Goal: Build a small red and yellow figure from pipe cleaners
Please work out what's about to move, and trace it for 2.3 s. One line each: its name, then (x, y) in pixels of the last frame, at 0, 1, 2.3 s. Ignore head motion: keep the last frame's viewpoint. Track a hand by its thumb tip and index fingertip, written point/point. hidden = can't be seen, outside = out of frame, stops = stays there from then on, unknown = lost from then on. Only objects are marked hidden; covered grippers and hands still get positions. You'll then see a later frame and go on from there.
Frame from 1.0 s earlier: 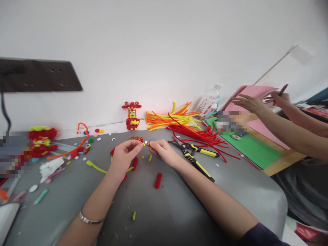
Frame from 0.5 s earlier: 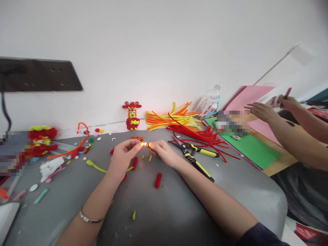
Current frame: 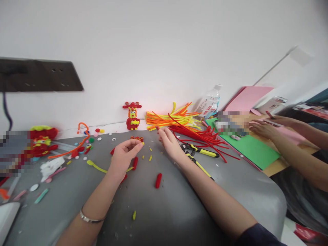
left hand: (144, 143)/(141, 145) (144, 152)/(146, 154) (111, 140)/(114, 142)

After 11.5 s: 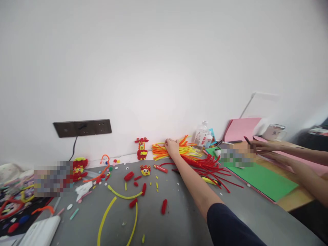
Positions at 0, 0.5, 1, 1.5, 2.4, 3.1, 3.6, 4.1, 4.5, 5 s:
long yellow pipe cleaner: hidden hidden outside outside (142, 148) (151, 151) (154, 149) (151, 151) stops
long yellow pipe cleaner: hidden (176, 122) (180, 143) hidden hidden hidden hidden hidden hidden hidden
right hand: (166, 143)/(166, 144) (186, 117)/(185, 116) (185, 138)/(186, 138) (175, 160)/(175, 164) (146, 154)/(146, 157) (143, 163)/(143, 163) (146, 164)/(147, 161) (144, 169)/(146, 165) (144, 169)/(145, 166) (146, 167)/(147, 164)

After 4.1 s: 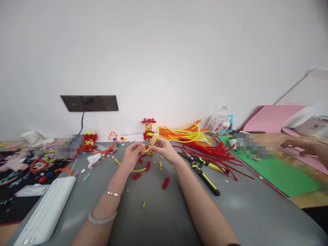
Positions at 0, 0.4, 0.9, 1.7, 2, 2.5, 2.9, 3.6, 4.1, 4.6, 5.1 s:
long yellow pipe cleaner: (157, 131) (156, 133) (159, 133) (186, 124) (186, 120) (185, 123) stops
thick red pipe cleaner coil: hidden hidden hidden (134, 153) (134, 151) (134, 151) (134, 151) (132, 151) (130, 148) stops
slim red pipe cleaner coil: (166, 183) (166, 183) (166, 183) (166, 183) (166, 183) (166, 183) (166, 183) (166, 183) (170, 184) (125, 138) (110, 134)
slim red pipe cleaner coil: (148, 166) (148, 166) (148, 166) (148, 166) (148, 166) (149, 165) (131, 159) stops
left hand: (144, 145)/(143, 147) (148, 146)/(144, 147) (147, 146)/(145, 147) (138, 156)/(136, 151) (137, 154)/(137, 148) (151, 169)/(146, 167) (132, 146)/(130, 146) (137, 153)/(137, 152) (169, 188)/(168, 185) (126, 139)/(125, 139) (113, 134)/(111, 135)
right hand: (149, 148)/(151, 145) (148, 149)/(150, 145) (150, 147)/(152, 144) (175, 131)/(178, 130) stops

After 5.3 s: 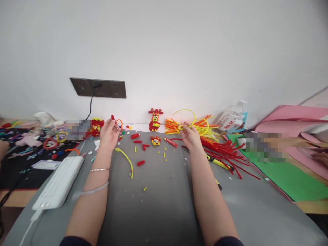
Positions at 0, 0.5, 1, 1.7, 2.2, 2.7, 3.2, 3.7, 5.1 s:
thick red pipe cleaner coil: (135, 136) (135, 136) (136, 136) (136, 130) (135, 128) (135, 128) (135, 128) (137, 136) (137, 136)
slim red pipe cleaner coil: (113, 118) (138, 138) (138, 143) (138, 143) (138, 143) (138, 143) (138, 143) (138, 143) (136, 138)
left hand: (118, 121)/(115, 121) (135, 139)/(138, 135) (137, 142)/(138, 141) (137, 133)/(135, 129) (137, 131)/(134, 127) (137, 132)/(134, 128) (137, 132)/(135, 128) (136, 138)/(137, 135) (138, 140)/(137, 137)

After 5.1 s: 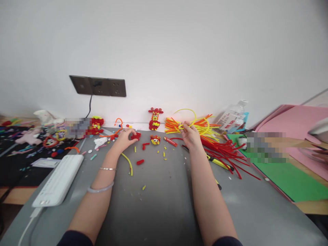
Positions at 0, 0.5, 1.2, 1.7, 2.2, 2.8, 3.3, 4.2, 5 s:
long yellow pipe cleaner: (195, 115) (194, 115) (195, 115) (187, 114) (165, 122) (164, 122) (167, 121) stops
short red pipe cleaner piece: (146, 144) (146, 147) (144, 159) (148, 156) stops
small red pipe cleaner stub: (144, 148) (143, 152) (141, 158) (145, 155) stops
left hand: (138, 139)/(137, 136) (146, 148)/(145, 149) (143, 165)/(145, 158) (153, 148)/(152, 143) (151, 133)/(148, 133) (154, 135)/(150, 136) (151, 133)/(149, 132) (152, 136)/(151, 134) (148, 133)/(150, 132)
right hand: (181, 123)/(186, 123) (181, 123)/(186, 123) (182, 123)/(186, 123) (175, 123)/(178, 123) (151, 132)/(152, 131) (153, 136)/(154, 134) (155, 130)/(156, 131) (156, 132)/(156, 134) (155, 133)/(155, 129)

